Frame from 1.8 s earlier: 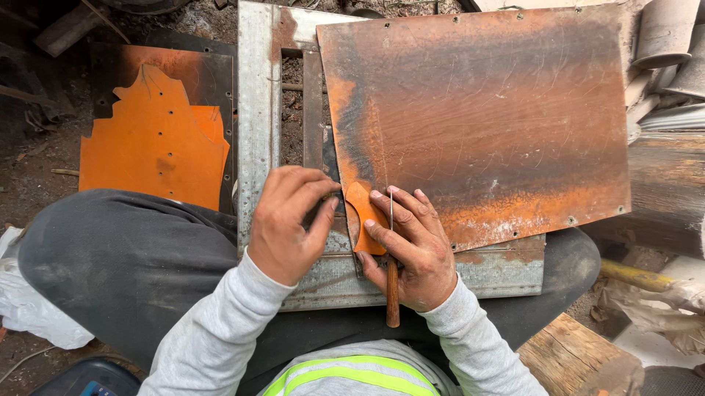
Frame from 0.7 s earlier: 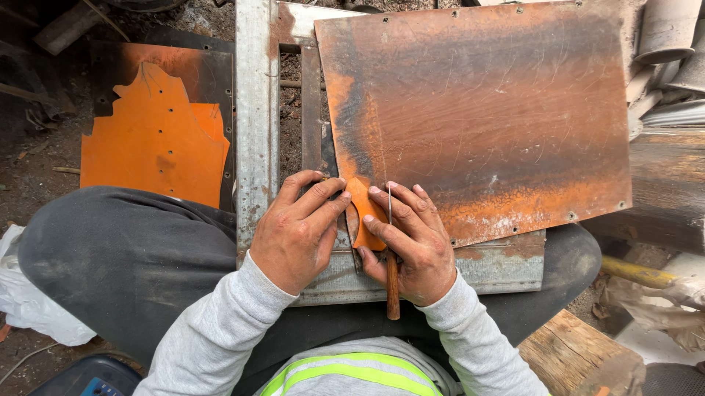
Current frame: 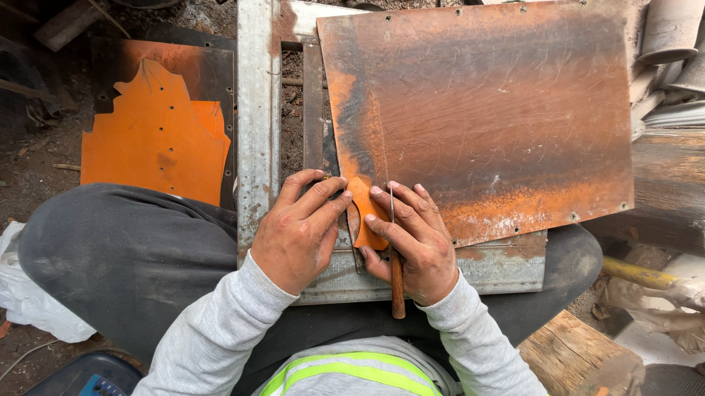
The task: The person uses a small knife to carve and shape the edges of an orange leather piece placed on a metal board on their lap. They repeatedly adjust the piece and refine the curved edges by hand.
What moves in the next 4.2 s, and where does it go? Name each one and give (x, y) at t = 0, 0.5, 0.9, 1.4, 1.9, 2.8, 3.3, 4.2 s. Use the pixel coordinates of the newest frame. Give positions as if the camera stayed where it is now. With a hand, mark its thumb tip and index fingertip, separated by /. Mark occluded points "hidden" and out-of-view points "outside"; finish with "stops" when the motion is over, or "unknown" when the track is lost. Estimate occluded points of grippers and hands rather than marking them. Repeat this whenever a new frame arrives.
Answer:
wooden-handled pointed tool: (397, 268) (398, 269) (399, 270) (434, 205) (429, 203) (422, 211) (429, 257) (413, 325)
left hand: (332, 220)/(347, 193) (334, 221)/(347, 192) (354, 246)/(362, 210) (365, 248)/(363, 218) (370, 255)/(363, 228) (370, 253)/(364, 214) stops
right hand: (364, 248)/(368, 218) (365, 248)/(369, 218) (371, 248)/(369, 217) (393, 185)/(384, 181) (390, 182)/(381, 178) (385, 188)/(381, 186) (401, 223)/(397, 218) (397, 280)/(393, 277)

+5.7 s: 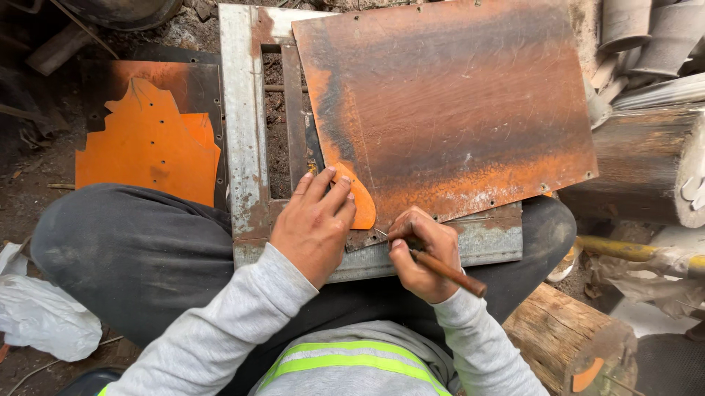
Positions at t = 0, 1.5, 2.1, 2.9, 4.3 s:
small curved orange piece: (359, 197) (349, 187) (353, 182) (354, 193) (356, 198)
wooden-handled pointed tool: (434, 264) (347, 107) (370, 105) (392, 151) (443, 218)
left hand: (340, 222)/(348, 195) (371, 232)/(361, 204) (372, 230)/(360, 200) (363, 228)/(329, 165) (361, 229)/(327, 169)
right hand: (400, 243)/(398, 241) (330, 146)/(334, 139) (346, 140)/(351, 134) (362, 183)/(366, 181) (409, 190)/(404, 183)

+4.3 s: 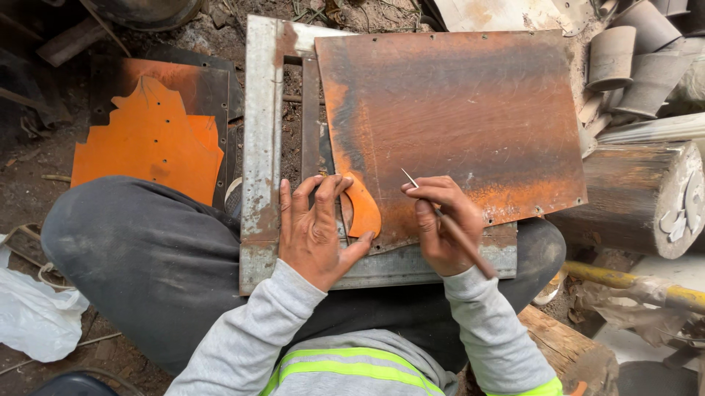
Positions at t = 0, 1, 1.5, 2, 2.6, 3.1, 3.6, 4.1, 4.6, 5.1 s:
small curved orange piece: (363, 205) (493, 180) (493, 180) (493, 180) (493, 180) (493, 180) (493, 180) (493, 180) (493, 180) (486, 182)
wooden-handled pointed tool: (451, 227) (563, 197) (597, 204) (597, 204) (593, 201) (558, 205) (456, 229) (429, 197) (423, 195) (496, 204)
large rusty brown-orange sheet: (453, 134) (453, 134) (455, 126) (454, 127) (451, 131) (461, 110) (467, 118) (456, 122) stops
left hand: (368, 235)/(340, 175) (312, 199)/(310, 172) (314, 192)/(313, 166) (311, 190)/(314, 173) (314, 187)/(318, 170) (319, 187)/(320, 170) (320, 186)/(319, 169) (317, 185)/(317, 166) stops
right hand: (418, 199)/(414, 192) (561, 165)/(566, 161) (599, 186)/(590, 176) (599, 187)/(592, 178) (593, 186)/(589, 179) (557, 176)/(555, 169) (435, 199)/(413, 197) (377, 167)/(369, 161) (383, 178)/(374, 173) (468, 188)/(491, 173)

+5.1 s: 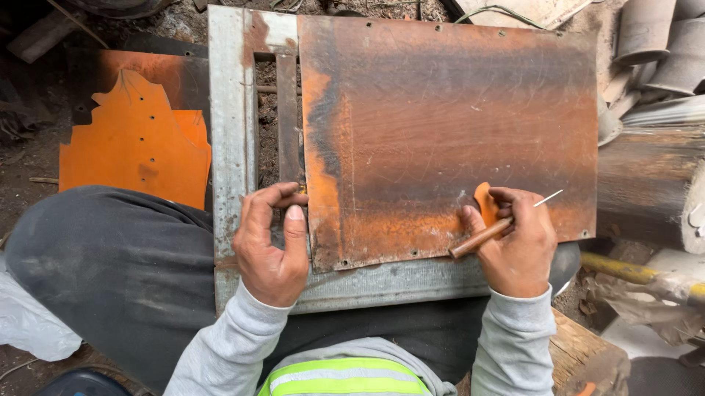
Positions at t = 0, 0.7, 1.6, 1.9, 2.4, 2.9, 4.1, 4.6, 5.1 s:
small curved orange piece: (488, 204) (450, 196) (373, 216) (372, 218) (371, 216) stops
wooden-handled pointed tool: (498, 228) (459, 251) (388, 265) (389, 270) (387, 267) stops
left hand: (292, 208)/(291, 190) (267, 58)/(270, 51) (335, 201)/(348, 189) (336, 201)/(348, 189) (339, 200)/(349, 187) (331, 188)/(343, 176) (324, 206)/(340, 193) (324, 202)/(339, 191) (318, 198)/(335, 181)
right hand: (468, 208)/(494, 192) (443, 227)/(449, 217) (365, 260)/(373, 219) (374, 266)/(370, 229) (366, 261)/(370, 227) stops

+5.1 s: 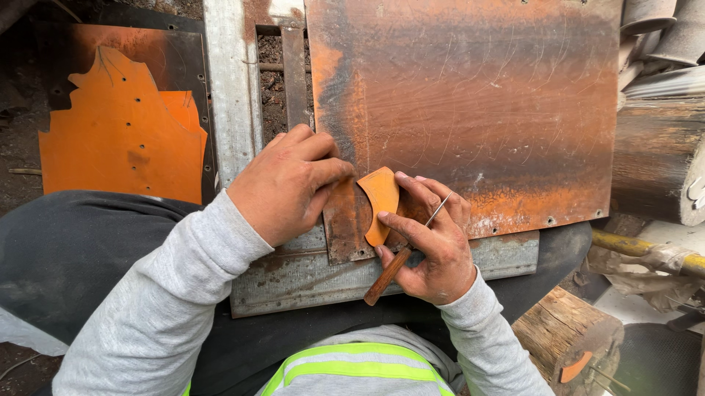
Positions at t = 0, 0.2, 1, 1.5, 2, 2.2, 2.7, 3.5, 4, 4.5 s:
left hand: (329, 189)/(347, 170) (324, 189)/(346, 170) (334, 201)/(353, 180) (329, 202)/(352, 180) (329, 201)/(353, 178) (328, 200)/(353, 178) (313, 182)/(339, 164) (325, 206)/(351, 181) (311, 179)/(333, 163) (314, 183)/(333, 162)

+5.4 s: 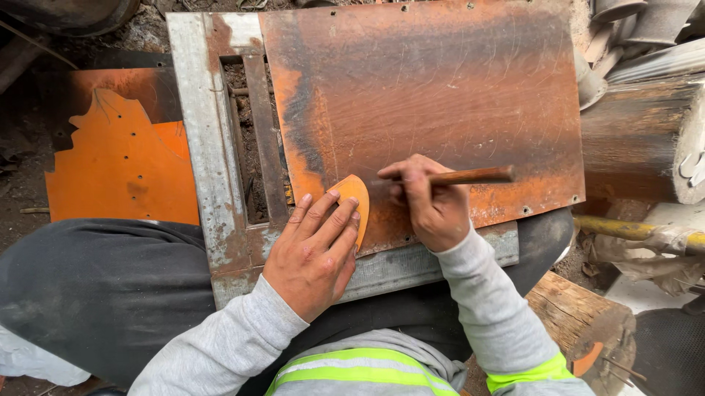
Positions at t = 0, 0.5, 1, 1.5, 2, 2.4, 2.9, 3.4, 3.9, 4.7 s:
wooden-handled pointed tool: (452, 178) (429, 192) (426, 188) (426, 239) (399, 322) (491, 240) (370, 129) (368, 135) (434, 110) (374, 126)
left hand: (349, 251)/(357, 215) (350, 254)/(356, 215) (350, 253)/(356, 220) (352, 254)/(356, 221) (355, 254)/(357, 221) (350, 260)/(354, 223) (361, 254)/(359, 230) (362, 252)/(359, 228) (363, 256)/(360, 223) (357, 250)/(356, 223)
right hand: (404, 166)/(383, 172) (385, 178)/(376, 175) (379, 178)/(371, 177) (389, 207)/(383, 201) (374, 279)/(373, 273) (433, 213)/(430, 202) (336, 166)/(340, 170) (332, 173)/(339, 175) (390, 136)/(392, 143) (344, 157)/(347, 163)

